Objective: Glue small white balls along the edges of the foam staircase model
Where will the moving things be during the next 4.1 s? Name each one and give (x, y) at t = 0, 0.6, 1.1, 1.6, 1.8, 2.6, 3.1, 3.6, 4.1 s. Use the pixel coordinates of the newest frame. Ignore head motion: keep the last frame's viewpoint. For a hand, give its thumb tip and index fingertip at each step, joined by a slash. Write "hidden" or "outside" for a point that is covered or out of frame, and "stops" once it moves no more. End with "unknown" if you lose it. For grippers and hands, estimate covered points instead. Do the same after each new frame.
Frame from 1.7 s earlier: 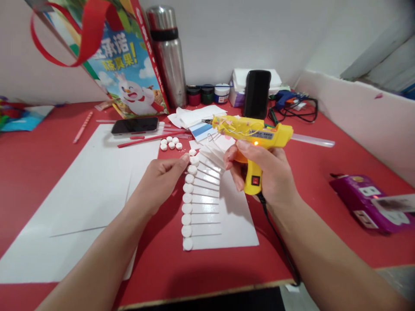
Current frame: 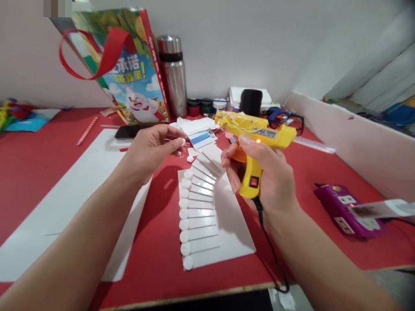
yellow hot glue gun: (257, 142) (256, 130) (235, 145) (229, 148) stops
left hand: (188, 142)/(185, 139) (186, 148)/(186, 143) (183, 148)/(185, 144) stops
right hand: (238, 134)/(231, 155) (242, 129)/(235, 144) (219, 149)/(215, 165) (213, 156)/(220, 174) (212, 156)/(220, 174) (210, 156)/(221, 178) stops

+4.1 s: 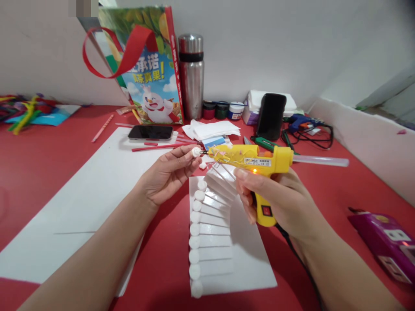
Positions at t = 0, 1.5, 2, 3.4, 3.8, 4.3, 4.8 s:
yellow hot glue gun: (256, 165) (279, 149) stops
small white ball: (196, 152) (206, 177) (207, 177) (207, 180) stops
left hand: (197, 155)/(195, 148) (211, 178)/(210, 173) (210, 173)/(212, 175) (212, 176)/(209, 175) stops
right hand: (233, 171)/(246, 198) (264, 147)/(263, 170) (262, 148)/(262, 171) (261, 147)/(261, 166) (259, 148)/(259, 165) (259, 149)/(264, 172) (259, 149)/(263, 171)

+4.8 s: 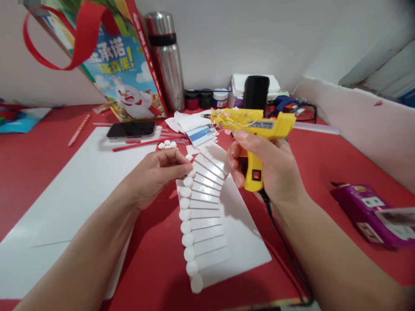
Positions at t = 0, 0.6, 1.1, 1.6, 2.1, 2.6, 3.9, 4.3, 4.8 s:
yellow hot glue gun: (255, 130) (255, 129) (261, 124) (330, 175) (317, 176) (307, 166) stops
left hand: (195, 167)/(189, 168) (196, 168)/(189, 168) (196, 168)/(189, 168) (198, 160)/(188, 166) (191, 153)/(189, 164) (189, 171)/(181, 177) (191, 187)/(185, 177) (191, 178)/(182, 178) (191, 165)/(186, 169)
right hand: (233, 132)/(239, 155) (234, 132)/(238, 154) (241, 125)/(237, 147) (306, 172)/(312, 199) (293, 183)/(322, 201) (259, 205)/(237, 194) (192, 171)/(195, 181) (199, 163)/(191, 170) (194, 166)/(192, 174)

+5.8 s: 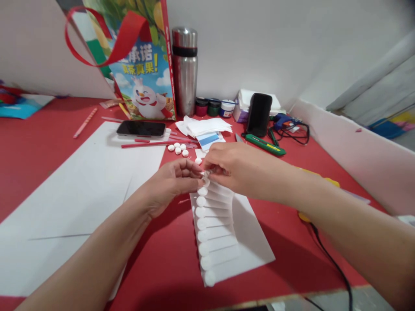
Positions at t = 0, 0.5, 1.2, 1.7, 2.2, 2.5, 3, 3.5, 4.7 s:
yellow hot glue gun: (316, 177) (316, 177) (316, 177) (316, 177) (316, 177) (330, 190) (355, 191) (290, 172) hidden
white foam staircase model: (225, 219) (226, 219) (229, 220) (225, 215) (225, 216) (227, 216) (228, 220) (237, 223) (221, 212)
small white ball: (206, 181) (206, 180) (212, 176) (205, 175) stops
left hand: (208, 183)/(200, 173) (207, 184)/(199, 173) (215, 167)/(208, 180) (213, 167)/(205, 174) (210, 169)/(199, 184) (207, 170)/(191, 189) (206, 161)/(208, 179) (214, 165)/(221, 188) (202, 158)/(207, 172)
right hand: (211, 172)/(205, 174) (215, 170)/(208, 180) (253, 184)/(253, 196) (240, 184)/(238, 186) unknown

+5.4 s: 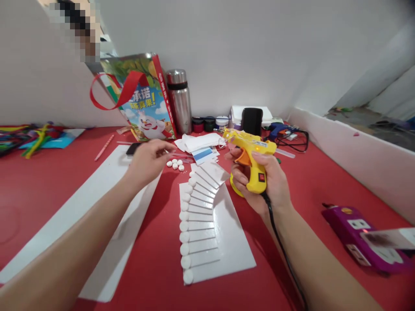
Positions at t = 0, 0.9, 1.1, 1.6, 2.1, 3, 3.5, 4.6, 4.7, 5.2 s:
yellow hot glue gun: (252, 151) (241, 156) (222, 162) (192, 166) (191, 169) (194, 170) (192, 171) (196, 168) (204, 165) (226, 160)
small white ball: (182, 168) (177, 160) (174, 162) (177, 167) (180, 168) (179, 168) (181, 170) (176, 163) (178, 164) (193, 172)
right hand: (252, 152)/(237, 152) (241, 158)/(228, 163) (228, 170)/(218, 180) (214, 178)/(218, 196) (213, 179)/(220, 198) (214, 181)/(221, 198) (212, 181)/(222, 200) (215, 177)/(221, 193) (221, 171)/(220, 186) (235, 160)/(228, 173)

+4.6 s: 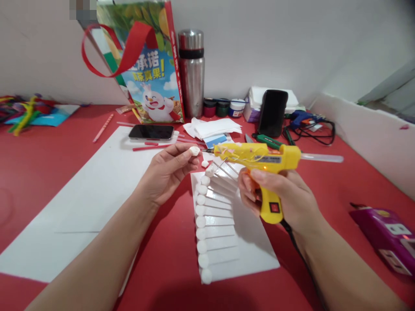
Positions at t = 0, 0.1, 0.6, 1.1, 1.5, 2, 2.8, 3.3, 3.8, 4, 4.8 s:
yellow hot glue gun: (262, 162) (274, 158) (287, 149) (288, 149) (285, 150) (264, 157) (259, 160) (270, 156) (260, 159) (257, 161) (290, 148)
small white ball: (195, 151) (196, 152) (213, 162) (213, 164) (214, 164) (214, 164) (214, 164) (215, 165) (215, 164) (214, 164) (218, 165)
left hand: (196, 153)/(194, 149) (199, 153)/(197, 148) (217, 163)/(218, 158) (215, 166)/(215, 163) (217, 168)/(216, 162) (215, 160)/(211, 163) (221, 162)/(213, 162) (221, 163)/(214, 163) (220, 163)/(212, 162) (220, 163)/(212, 161) (223, 161)/(218, 161)
right hand: (251, 171)/(254, 191) (261, 164)/(255, 183) (277, 150)/(266, 167) (280, 150)/(267, 167) (270, 154)/(259, 167) (247, 158)/(245, 174) (241, 163)/(235, 182) (250, 158)/(243, 172) (243, 162)/(235, 178) (240, 165)/(234, 181) (280, 144)/(265, 157)

